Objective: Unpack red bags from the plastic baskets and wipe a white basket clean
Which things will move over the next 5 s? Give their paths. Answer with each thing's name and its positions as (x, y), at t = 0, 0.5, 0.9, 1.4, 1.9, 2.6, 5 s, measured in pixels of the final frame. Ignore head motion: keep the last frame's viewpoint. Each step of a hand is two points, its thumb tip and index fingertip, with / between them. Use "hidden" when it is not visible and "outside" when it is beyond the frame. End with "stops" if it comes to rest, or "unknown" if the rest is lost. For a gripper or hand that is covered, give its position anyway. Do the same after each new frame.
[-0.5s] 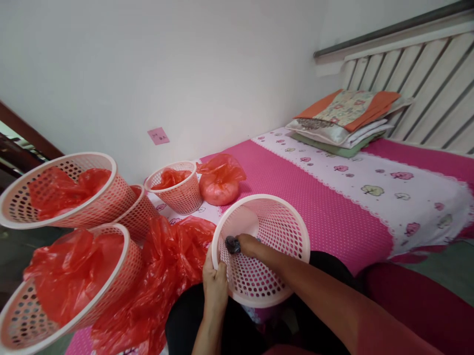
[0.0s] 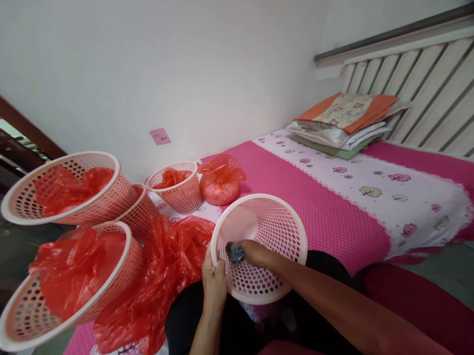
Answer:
gray speckled cleaning cloth: (236, 252) (239, 264) (240, 274) (248, 292) (285, 273) (259, 292) (238, 262)
right hand: (239, 257)/(236, 257) (250, 270)/(240, 267) (252, 283)/(241, 276) (258, 299)/(259, 296) (276, 269)/(275, 275) (273, 293)/(254, 281) (244, 274)/(231, 266)

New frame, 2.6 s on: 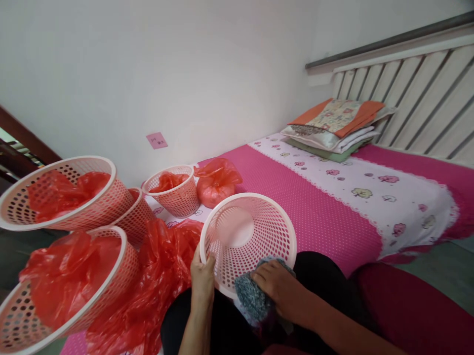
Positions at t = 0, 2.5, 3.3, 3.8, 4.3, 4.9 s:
empty pinkish-white plastic basket: hidden (257, 252) (255, 251) (252, 247) (254, 242) (254, 251)
gray speckled cleaning cloth: (255, 294) (235, 265) (251, 271) (262, 276) (249, 286) (240, 234)
right hand: (269, 295)/(250, 283) (240, 276)/(228, 269) unknown

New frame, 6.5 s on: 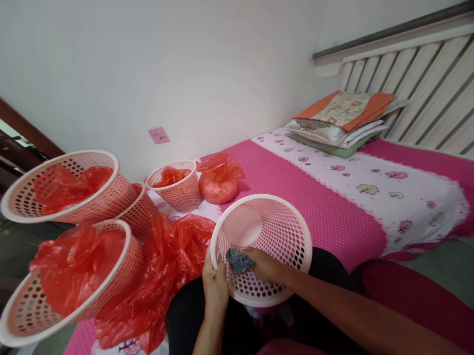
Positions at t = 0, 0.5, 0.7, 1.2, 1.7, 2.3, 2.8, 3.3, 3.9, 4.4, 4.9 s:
empty pinkish-white plastic basket: (261, 248) (260, 249) (259, 248) (258, 249) (254, 237) (245, 223) (245, 227) stops
gray speckled cleaning cloth: (239, 260) (246, 283) (253, 293) (275, 297) (258, 288) (241, 268) (275, 242) (230, 213) (230, 227) (227, 238) (236, 271)
left hand: (225, 253)/(217, 240) (224, 254)/(216, 240) (223, 251)/(216, 237) (220, 248)/(213, 235) (224, 247)/(214, 232) (219, 238)/(215, 217) (218, 233)/(210, 216) (211, 229)/(209, 220) (213, 231)/(211, 223) (210, 232)/(208, 225) (217, 240)/(210, 225)
right hand: (246, 268)/(238, 267) (261, 294)/(249, 289) (261, 300)/(260, 301) (285, 298)/(273, 297) (266, 294)/(254, 285) (248, 275)/(234, 261) (269, 241)/(267, 229) (232, 214)/(232, 212) (226, 231)/(230, 229) (228, 245)/(224, 244) (245, 272)/(238, 271)

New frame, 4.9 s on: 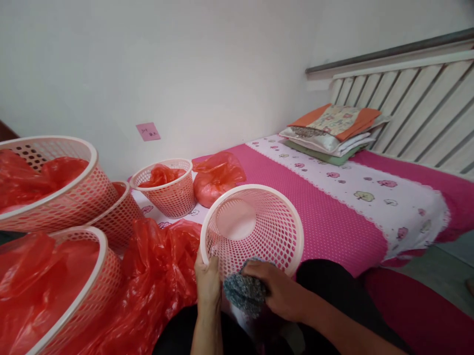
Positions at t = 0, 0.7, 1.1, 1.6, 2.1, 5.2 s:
empty pinkish-white plastic basket: (252, 238) (257, 242) stops
gray speckled cleaning cloth: (246, 291) (237, 250) (234, 236) (231, 245) (247, 281) hidden
left hand: (220, 252)/(211, 233) (223, 254)/(215, 232) (224, 253)/(218, 236) (223, 253)/(215, 235) (223, 253)/(217, 237) (213, 244)/(210, 233)

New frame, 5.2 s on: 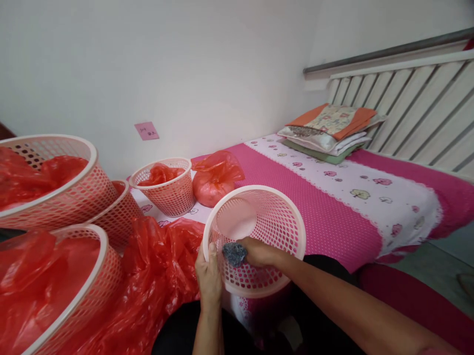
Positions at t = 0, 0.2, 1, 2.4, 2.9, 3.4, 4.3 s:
gray speckled cleaning cloth: hidden (238, 272) (301, 250) (239, 237) (243, 253) (254, 291) (263, 276)
left hand: (211, 241)/(209, 231) (213, 241)/(209, 231) (222, 252)/(214, 233) (221, 252)/(213, 234) (220, 252)/(214, 236) (219, 251)/(213, 236) (222, 241)/(212, 228)

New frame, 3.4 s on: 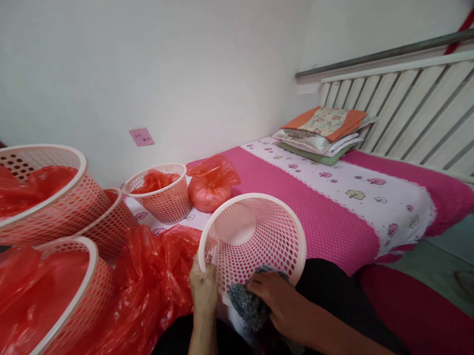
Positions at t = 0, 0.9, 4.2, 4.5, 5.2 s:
empty pinkish-white plastic basket: (253, 250) (249, 240) (227, 209) stops
gray speckled cleaning cloth: (252, 301) (260, 283) (292, 260) (287, 251) (280, 263)
left hand: (214, 260)/(208, 244) (218, 249)/(207, 236) (191, 222)/(186, 218) (256, 261)/(259, 247) (273, 276)/(275, 271)
right hand: (271, 314)/(249, 306) (269, 295)/(252, 282) (291, 247)/(282, 244) (288, 238)/(280, 237) (275, 247)/(267, 248)

